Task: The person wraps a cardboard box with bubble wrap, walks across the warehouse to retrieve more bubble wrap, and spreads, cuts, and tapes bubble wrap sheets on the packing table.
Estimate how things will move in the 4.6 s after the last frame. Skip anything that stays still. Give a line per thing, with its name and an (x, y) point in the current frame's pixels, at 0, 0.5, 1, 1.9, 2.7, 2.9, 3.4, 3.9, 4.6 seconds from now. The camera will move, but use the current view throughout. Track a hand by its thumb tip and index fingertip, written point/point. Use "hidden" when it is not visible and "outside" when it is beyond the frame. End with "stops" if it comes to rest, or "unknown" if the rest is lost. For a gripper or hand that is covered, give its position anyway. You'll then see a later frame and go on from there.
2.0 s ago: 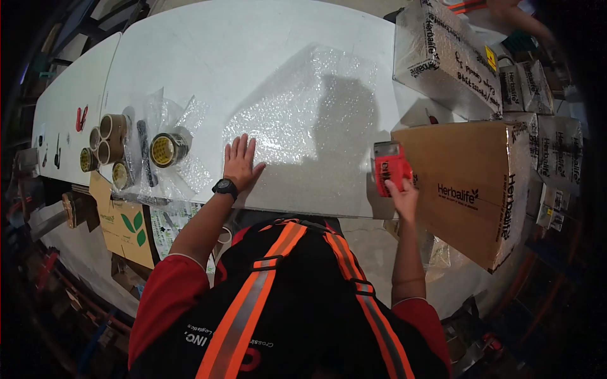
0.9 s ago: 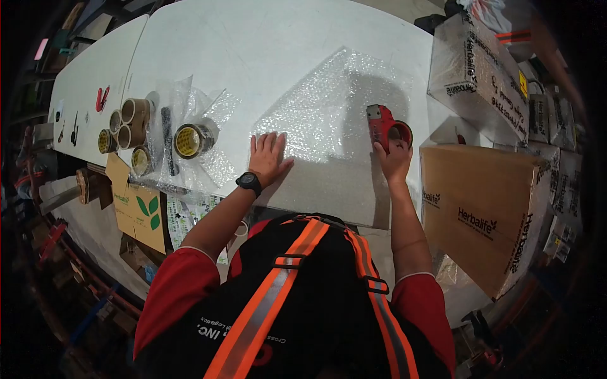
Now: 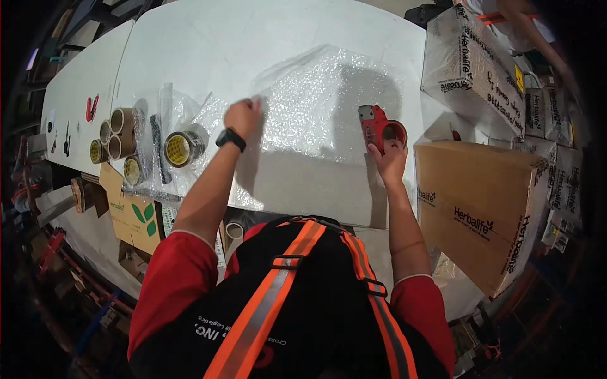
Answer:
red tape dispenser: (381, 130) (381, 129) (381, 129) (416, 148) (372, 201) (355, 203) (377, 206) (366, 234) (402, 234)
left hand: (262, 104)/(256, 110) (269, 90)/(266, 75) (257, 151)/(256, 148) (240, 132)/(240, 115) (290, 138)/(305, 154) (313, 153)/(329, 181) (254, 146)/(253, 151) (226, 125)/(223, 130) (236, 75)/(229, 81)
right hand: (372, 146)/(382, 143) (372, 146)/(382, 142) (372, 146)/(382, 143) (415, 166)/(420, 159) (390, 208)/(386, 199) (375, 214)/(373, 202) (388, 216)/(390, 207) (376, 247)/(370, 234) (418, 255)/(420, 241)

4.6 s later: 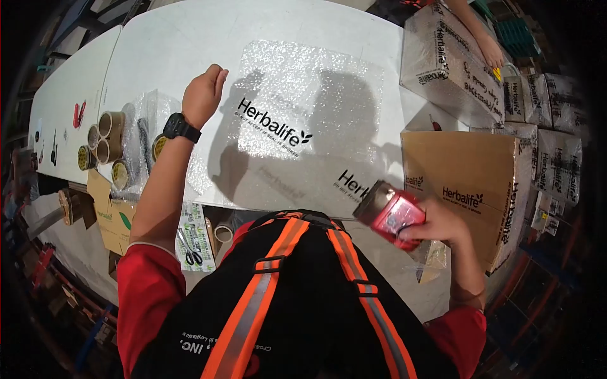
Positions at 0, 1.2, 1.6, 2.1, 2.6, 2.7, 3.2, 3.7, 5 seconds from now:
red tape dispenser: (392, 215) (386, 136) (413, 128) (563, 261) (431, 233) (423, 213) (430, 157) (434, 204) (417, 151)
right hand: (409, 233)/(410, 221) (381, 149)/(382, 141) (408, 143)/(419, 128) unknown

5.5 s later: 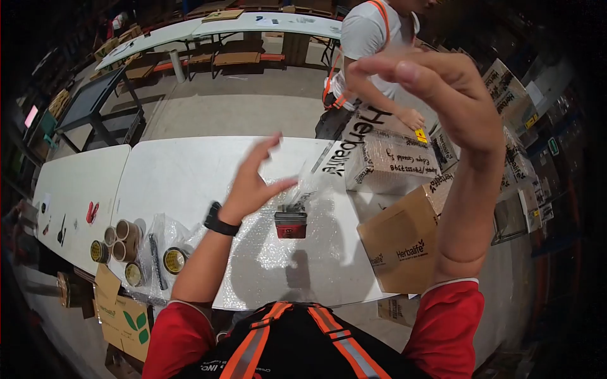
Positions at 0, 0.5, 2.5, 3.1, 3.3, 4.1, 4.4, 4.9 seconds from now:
red tape dispenser: (291, 222) (338, 240) (343, 265) (357, 260) (359, 261) (346, 268) (367, 261) (362, 259)
left hand: (295, 184)/(282, 137) (413, 75)/(408, 65) (167, 178)/(171, 167) (219, 255)/(219, 259) (221, 258)/(222, 259) (165, 234)/(168, 237) (211, 252)/(212, 255) (222, 260)/(222, 258)
right hand: (407, 68)/(368, 65) (397, 110)/(382, 110) (350, 256)/(351, 260) (363, 257)/(361, 253) (366, 257)/(361, 248) (362, 267)/(350, 251) (369, 258)/(364, 250) (363, 255)/(361, 248)

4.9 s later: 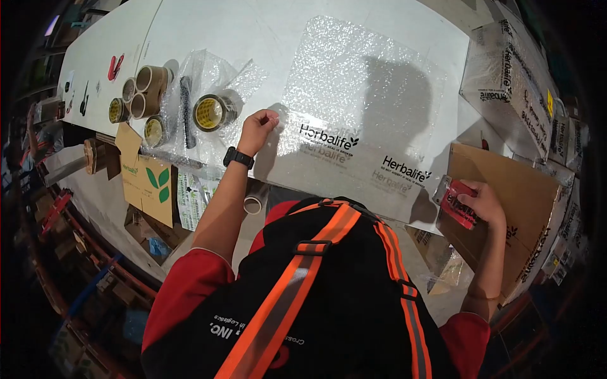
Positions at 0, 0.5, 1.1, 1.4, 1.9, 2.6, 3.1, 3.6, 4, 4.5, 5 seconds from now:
red tape dispenser: (456, 202) (453, 191) (450, 187) (448, 185) (444, 183) stops
left hand: (277, 120)/(278, 117) (277, 118)/(267, 98) (277, 115)/(266, 97) (278, 114)/(265, 96) (278, 113)/(263, 95) (281, 115)/(263, 94) (342, 152)/(337, 122) (295, 113)/(283, 110) (284, 109)/(278, 115) (274, 106)/(261, 94) (312, 214)/(309, 212)
right hand: (461, 198)/(460, 185) (456, 189)/(455, 176) (452, 184)/(451, 172) (450, 182)/(449, 171) (446, 180)/(446, 170) (443, 176)/(445, 167) (344, 154)/(361, 131) (385, 165)/(407, 148) (390, 164)/(413, 152) (394, 243)/(399, 237) (389, 259)/(382, 254)

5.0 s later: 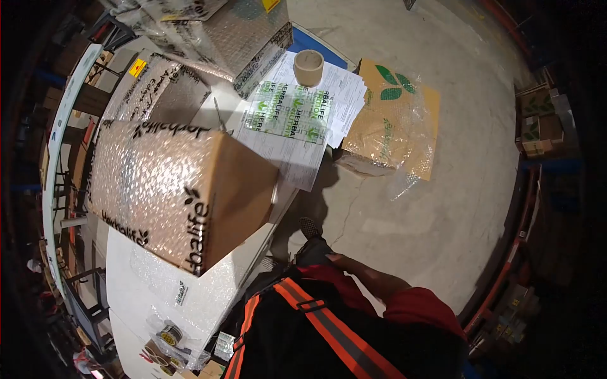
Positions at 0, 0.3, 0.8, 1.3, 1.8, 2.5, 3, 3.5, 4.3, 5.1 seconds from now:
red and black utility knife: (207, 138) (207, 138) (207, 138) hidden hidden hidden (289, 291) (237, 291) (213, 240) (219, 244)
left hand: (247, 315)/(247, 315) (247, 302)/(248, 301) (259, 308)/(260, 308) (290, 336)/(290, 335) (275, 334)/(271, 329) (223, 296)/(210, 290) (183, 295)/(168, 294) (202, 264)/(186, 251) (201, 264)/(185, 251) unknown
right hand: (325, 256)/(326, 256) (345, 262)/(344, 259) (318, 199)/(320, 201) (236, 144)/(241, 140) (270, 143)/(271, 138) (310, 139)/(307, 131) (287, 269)/(285, 272) (229, 291)/(230, 285) (212, 256)/(200, 243) (217, 258)/(207, 245)

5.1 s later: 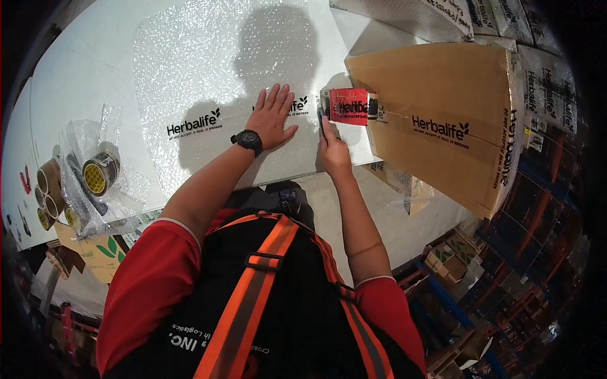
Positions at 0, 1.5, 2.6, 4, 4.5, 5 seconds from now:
red tape dispenser: (350, 107) (350, 107) (560, 172) (534, 144) stops
clear bubble wrap sheet: (228, 95) (228, 95) (228, 95) (239, 109) (390, 228) (392, 267)
red and black utility knife: (323, 125) (355, 91) (548, 192) (354, 126) stops
right hand: (322, 140)/(326, 118) (363, 122)/(371, 105) (540, 206)/(550, 205) (293, 139)/(295, 136) (393, 259)/(393, 259) (388, 298)/(388, 293)

